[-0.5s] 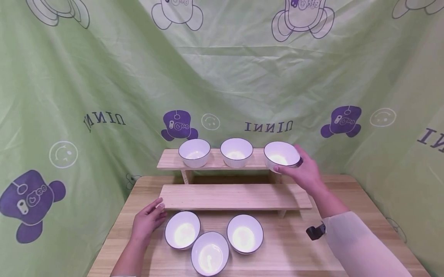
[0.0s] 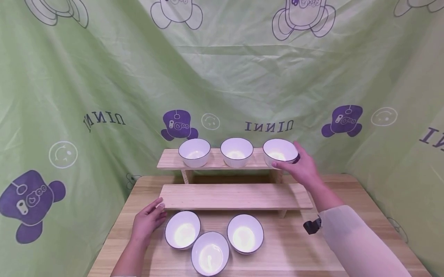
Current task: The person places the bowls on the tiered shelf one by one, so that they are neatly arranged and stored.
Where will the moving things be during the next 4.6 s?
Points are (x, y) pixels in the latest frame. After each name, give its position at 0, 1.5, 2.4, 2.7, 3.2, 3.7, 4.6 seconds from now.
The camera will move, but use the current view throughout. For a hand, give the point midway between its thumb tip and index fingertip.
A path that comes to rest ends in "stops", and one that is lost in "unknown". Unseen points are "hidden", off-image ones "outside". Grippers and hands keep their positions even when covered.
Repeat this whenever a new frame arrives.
right hand: (286, 151) (298, 165) (286, 195) (278, 206) (265, 221) (256, 231) (248, 235)

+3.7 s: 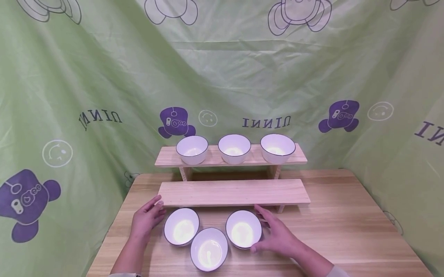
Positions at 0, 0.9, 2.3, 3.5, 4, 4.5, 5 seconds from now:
white bowl with dark rim: (243, 229) (243, 229) (255, 223) (268, 200) (273, 192) (274, 187) (275, 185)
right hand: (254, 227) (246, 231) (258, 224) (272, 201) (278, 193) (280, 187) (280, 186)

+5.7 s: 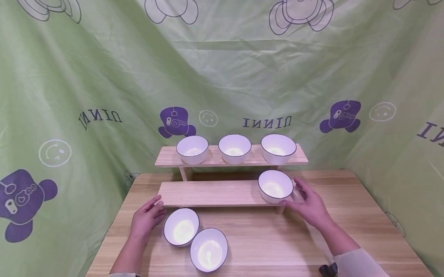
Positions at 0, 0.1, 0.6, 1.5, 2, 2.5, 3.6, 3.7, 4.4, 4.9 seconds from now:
white bowl with dark rim: (182, 227) (182, 227) (182, 227) (182, 227) (182, 227) (181, 227) (181, 228) (180, 228) (179, 218) (186, 211)
left hand: (160, 200) (160, 200) (160, 200) (160, 202) (170, 214) (177, 226) (179, 229) (178, 230) (177, 221) (184, 212)
right hand: (291, 191) (293, 190) (301, 190) stops

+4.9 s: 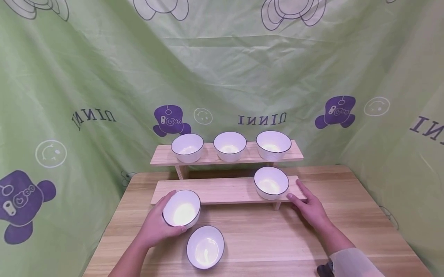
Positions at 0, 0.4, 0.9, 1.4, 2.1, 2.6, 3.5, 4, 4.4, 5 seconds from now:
white bowl with dark rim: (182, 209) (190, 201) (202, 193) (213, 189) (219, 187) stops
left hand: (180, 210) (189, 201) (201, 194) (211, 188) (218, 187) (219, 186) (214, 184) (204, 192) (201, 205) (196, 226)

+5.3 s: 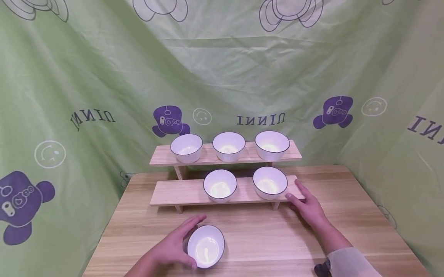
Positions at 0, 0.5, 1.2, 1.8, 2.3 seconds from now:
white bowl with dark rim: (206, 246) (206, 247) (204, 244) (192, 227) hidden
left hand: (200, 242) (205, 249) (204, 246) (191, 228) unknown

